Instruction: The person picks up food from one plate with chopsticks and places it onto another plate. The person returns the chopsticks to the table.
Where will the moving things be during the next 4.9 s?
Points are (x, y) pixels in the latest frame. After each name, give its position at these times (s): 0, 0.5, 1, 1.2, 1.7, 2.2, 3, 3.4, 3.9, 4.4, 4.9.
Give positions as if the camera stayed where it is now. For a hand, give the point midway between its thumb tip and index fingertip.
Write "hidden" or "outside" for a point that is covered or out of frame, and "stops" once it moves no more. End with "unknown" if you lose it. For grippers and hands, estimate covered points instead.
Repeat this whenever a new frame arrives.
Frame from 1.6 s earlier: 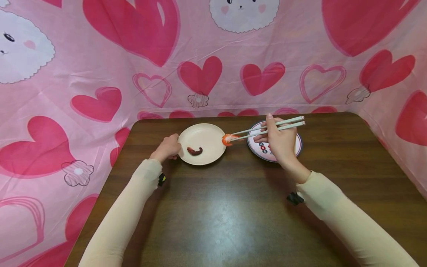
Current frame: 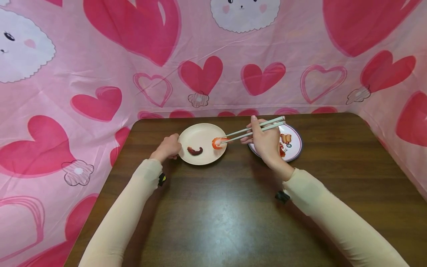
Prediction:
pale green chopsticks: (252, 131) (247, 132) (243, 133) (241, 133) (239, 133) (237, 135) stops
orange shrimp: (218, 142) (215, 145) (212, 147) (211, 148) (210, 149) (210, 150) stops
right hand: (251, 121) (245, 121) (240, 124) (239, 124) (237, 125) (235, 126) stops

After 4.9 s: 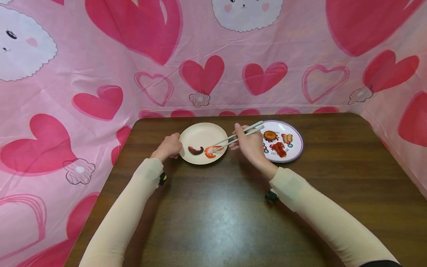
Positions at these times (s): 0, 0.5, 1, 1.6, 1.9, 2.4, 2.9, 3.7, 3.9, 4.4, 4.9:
pale green chopsticks: (238, 136) (237, 137) (236, 137) (236, 137) (236, 137) (239, 136) (243, 135) (251, 139) (252, 140) (257, 142) (262, 144)
right hand: (235, 128) (233, 129) (233, 128) (233, 129) (233, 129) (235, 127) (239, 127) (247, 130) (248, 131) (252, 134) (257, 136)

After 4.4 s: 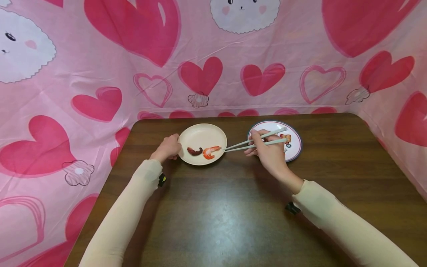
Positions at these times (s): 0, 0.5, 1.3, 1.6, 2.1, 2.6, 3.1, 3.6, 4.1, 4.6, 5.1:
pale green chopsticks: (256, 142) (261, 145) (274, 144) (281, 142) (291, 140) (301, 138) (311, 140) (316, 141) stops
right hand: (251, 135) (255, 136) (269, 136) (276, 134) (286, 131) (296, 129) (306, 129) (311, 131) stops

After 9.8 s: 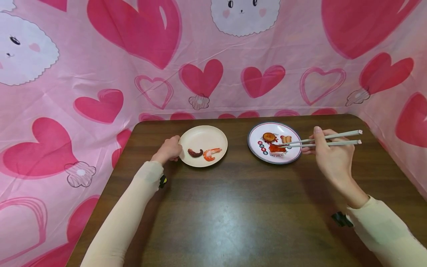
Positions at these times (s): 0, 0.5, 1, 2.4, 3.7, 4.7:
pale green chopsticks: (320, 141) (321, 141) (319, 140) (314, 138) (297, 135) (278, 133)
red meat piece: (278, 148) (277, 148) (276, 147) (267, 144) (255, 141) (240, 142)
right hand: (314, 132) (314, 131) (313, 130) (306, 128) (290, 124) (271, 124)

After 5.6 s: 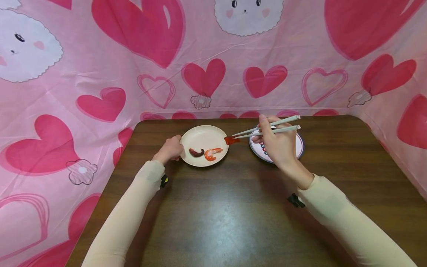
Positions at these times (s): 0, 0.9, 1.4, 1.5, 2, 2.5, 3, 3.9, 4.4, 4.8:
pale green chopsticks: (266, 130) (251, 128) (244, 128) (243, 128) (236, 127) (230, 130) (223, 129) (219, 128) (219, 130) (219, 132)
red meat piece: (231, 140) (222, 140) (218, 140) (216, 140) (213, 141) (209, 142) (203, 142) (196, 142) (194, 144) (194, 145)
right hand: (259, 121) (244, 119) (236, 119) (235, 120) (229, 120) (223, 122) (218, 121) (215, 120) (216, 122) (217, 123)

